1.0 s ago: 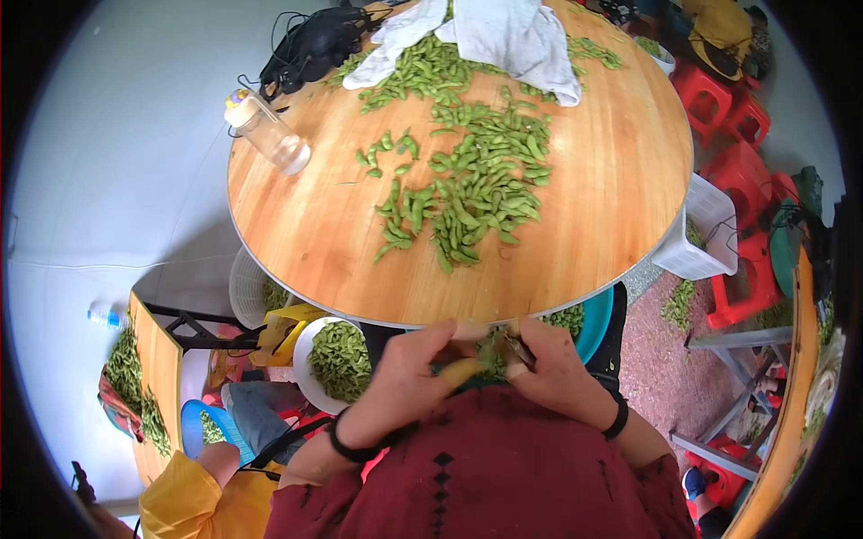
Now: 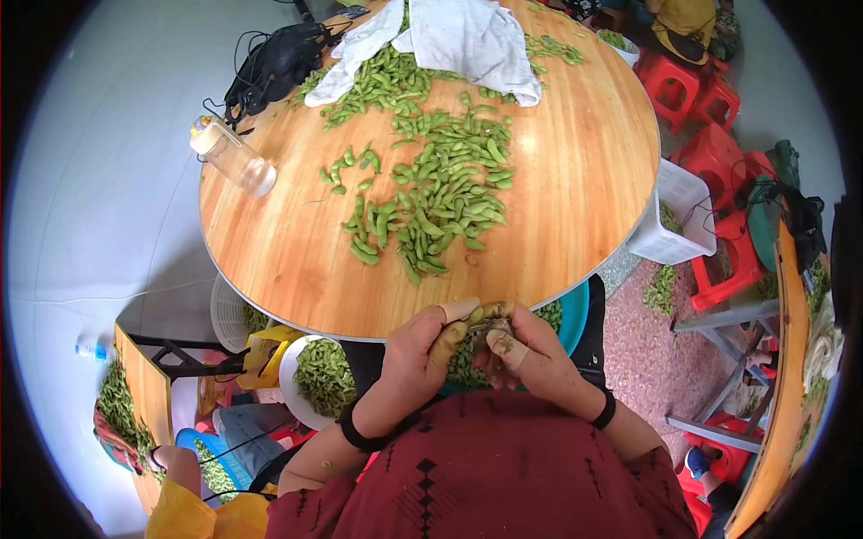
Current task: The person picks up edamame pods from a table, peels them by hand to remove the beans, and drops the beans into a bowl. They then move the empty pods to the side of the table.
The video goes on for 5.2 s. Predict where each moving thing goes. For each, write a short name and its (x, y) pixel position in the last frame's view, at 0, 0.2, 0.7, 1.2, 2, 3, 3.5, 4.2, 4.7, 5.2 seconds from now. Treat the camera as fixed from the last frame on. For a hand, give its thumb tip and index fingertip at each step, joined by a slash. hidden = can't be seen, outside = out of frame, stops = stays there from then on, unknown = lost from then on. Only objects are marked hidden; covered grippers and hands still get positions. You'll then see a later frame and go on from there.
green edamame pod: (363, 255) (363, 255) (363, 255) (363, 255) (363, 255) (363, 255) (391, 288) (484, 301) (484, 324) (480, 324)
left hand: (458, 329)/(469, 305) (462, 324)/(476, 297) (470, 336)/(480, 302) (467, 335)/(469, 314) (462, 325)/(464, 326) (346, 292)/(343, 281) (392, 299)/(389, 284) (468, 321)/(481, 283) (475, 337)/(482, 300) (469, 328)/(476, 309)
right hand: (494, 331)/(477, 323) (494, 331)/(478, 322) (495, 332)/(478, 325) (490, 336)/(478, 335) (491, 339)/(489, 325) (495, 366)/(495, 354) (473, 347)/(471, 340) (495, 321)/(478, 320) (494, 329)/(476, 327) (489, 339)/(482, 341)

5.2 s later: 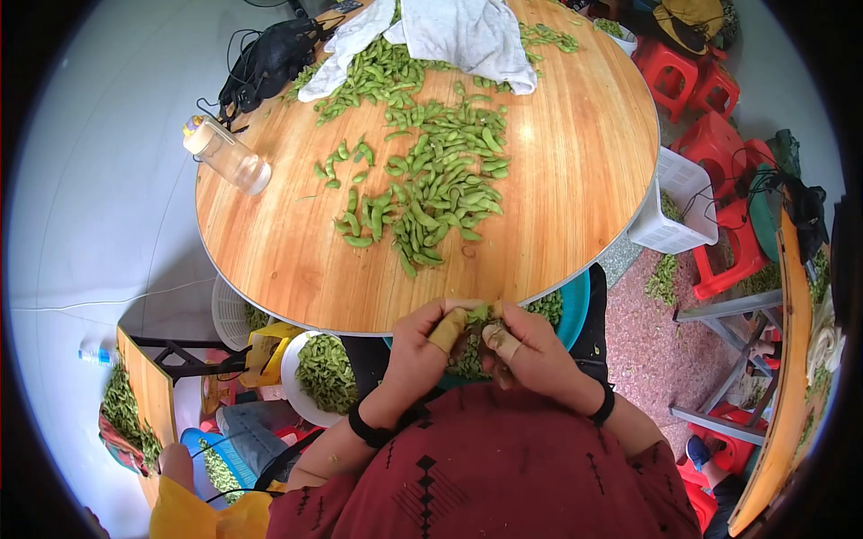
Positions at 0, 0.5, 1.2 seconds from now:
left hand: (466, 321)/(473, 302) (468, 346)/(480, 321) (453, 342)/(443, 314)
right hand: (487, 332)/(480, 334) (484, 340)/(492, 314) (502, 327)/(504, 315)

